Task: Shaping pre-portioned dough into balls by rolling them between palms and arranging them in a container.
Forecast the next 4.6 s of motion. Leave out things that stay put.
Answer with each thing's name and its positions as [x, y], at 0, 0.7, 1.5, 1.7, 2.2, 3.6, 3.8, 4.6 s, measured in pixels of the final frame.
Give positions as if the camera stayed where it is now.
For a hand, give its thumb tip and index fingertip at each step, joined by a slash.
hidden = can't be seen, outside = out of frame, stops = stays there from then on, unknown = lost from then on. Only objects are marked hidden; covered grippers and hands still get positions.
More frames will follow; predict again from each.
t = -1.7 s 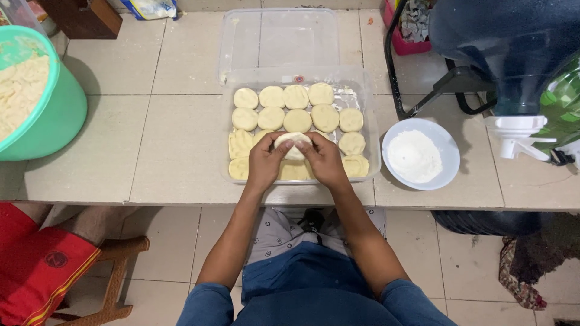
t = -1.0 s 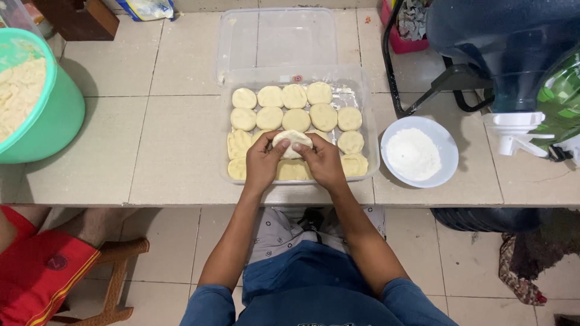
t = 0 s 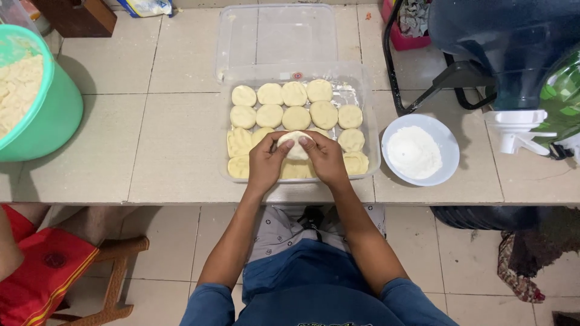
right hand: [301, 137]/[294, 131] [298, 142]/[298, 140] [295, 146]/[296, 133] [302, 142]/[301, 133] [299, 140]/[297, 133] [293, 148]/[294, 128] [295, 147]/[295, 132] [298, 145]/[300, 127]

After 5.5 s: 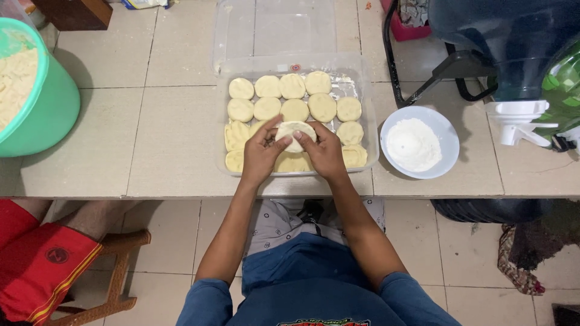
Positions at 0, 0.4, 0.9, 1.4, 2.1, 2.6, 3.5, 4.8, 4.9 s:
left hand: [290, 140]/[279, 116] [288, 136]/[286, 127] [283, 131]/[286, 126] [285, 134]/[278, 119] [291, 136]/[275, 114] [291, 135]/[290, 125] [291, 137]/[287, 139] [302, 139]/[293, 135] [303, 139]/[295, 134]

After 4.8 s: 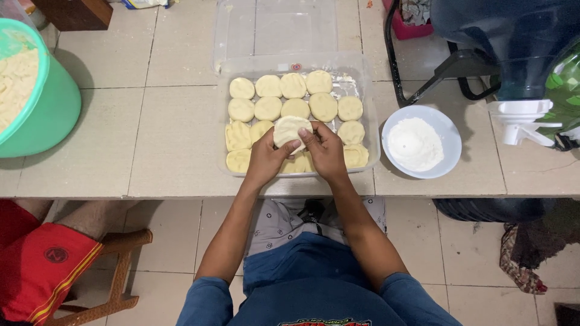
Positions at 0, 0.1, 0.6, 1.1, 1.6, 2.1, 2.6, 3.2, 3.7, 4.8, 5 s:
left hand: [303, 139]/[294, 134] [304, 139]/[296, 134] [292, 130]/[296, 133] [292, 137]/[286, 121] [287, 134]/[288, 124] [288, 134]/[288, 123] [277, 128]/[284, 119] [287, 137]/[280, 121] [286, 138]/[283, 119] stops
right hand: [301, 130]/[300, 128] [301, 129]/[300, 127] [298, 134]/[297, 132] [297, 133]/[297, 131] [298, 132]/[296, 124] [296, 135]/[292, 124] [294, 141]/[293, 136] [299, 134]/[298, 122] stops

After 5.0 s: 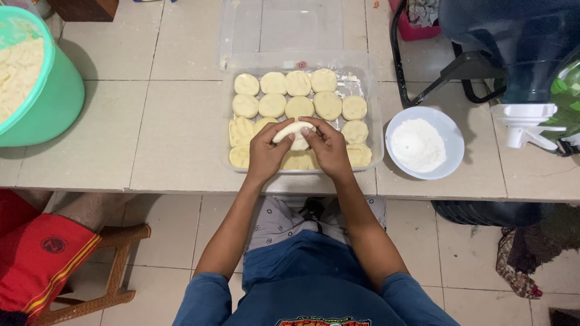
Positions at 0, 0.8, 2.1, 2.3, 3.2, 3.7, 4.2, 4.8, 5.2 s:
left hand: [292, 137]/[291, 118] [300, 138]/[300, 125] [300, 136]/[299, 120] [299, 134]/[299, 122] [295, 138]/[294, 119] stops
right hand: [304, 129]/[300, 117] [304, 131]/[302, 120] [305, 131]/[304, 118] [304, 132]/[303, 119] [303, 132]/[306, 117] [295, 139]/[300, 119] [306, 130]/[307, 119] [301, 135]/[303, 115] [300, 133]/[303, 114]

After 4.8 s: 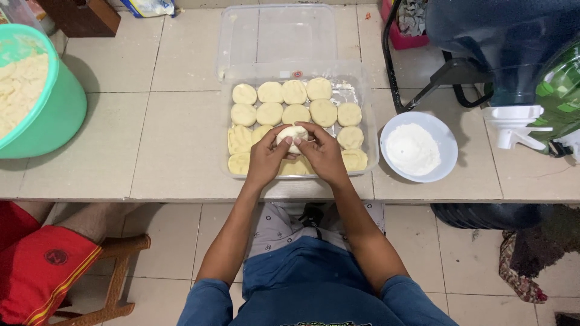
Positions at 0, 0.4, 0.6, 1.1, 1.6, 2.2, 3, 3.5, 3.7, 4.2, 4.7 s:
left hand: [288, 138]/[288, 124] [287, 138]/[289, 123] [290, 137]/[292, 124] [294, 145]/[292, 125] [292, 141]/[292, 129] [285, 139]/[283, 122] [292, 138]/[286, 119] [276, 130]/[290, 124] [284, 133]/[291, 121] [293, 137]/[294, 126] [299, 143]/[295, 127]
right hand: [297, 140]/[298, 121] [296, 139]/[298, 120] [298, 139]/[298, 122] [301, 136]/[299, 123] [301, 135]/[298, 126] [294, 141]/[289, 133] [296, 137]/[293, 125] [297, 140]/[298, 125] [296, 142]/[295, 128] [296, 142]/[294, 127] [299, 137]/[297, 123]

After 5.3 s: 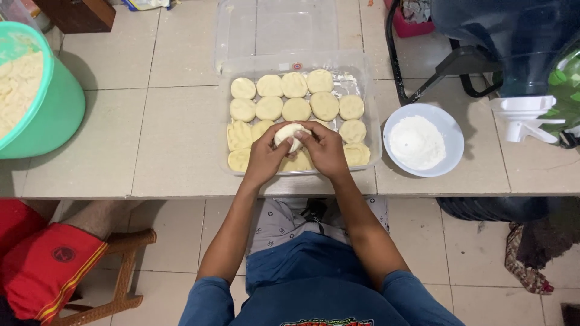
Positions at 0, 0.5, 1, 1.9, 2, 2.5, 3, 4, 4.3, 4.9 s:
left hand: [291, 140]/[292, 122] [294, 141]/[293, 121] [283, 142]/[286, 117] [296, 140]/[293, 119] [294, 140]/[292, 121] [287, 134]/[283, 117] [292, 136]/[286, 118] [282, 134]/[279, 113] [277, 131]/[284, 115] [282, 129]/[292, 115]
right hand: [298, 133]/[295, 122] [300, 131]/[298, 119] [292, 140]/[291, 133] [300, 133]/[300, 122] [298, 133]/[298, 122] [294, 136]/[290, 122] [293, 139]/[298, 113] [296, 134]/[294, 121] stops

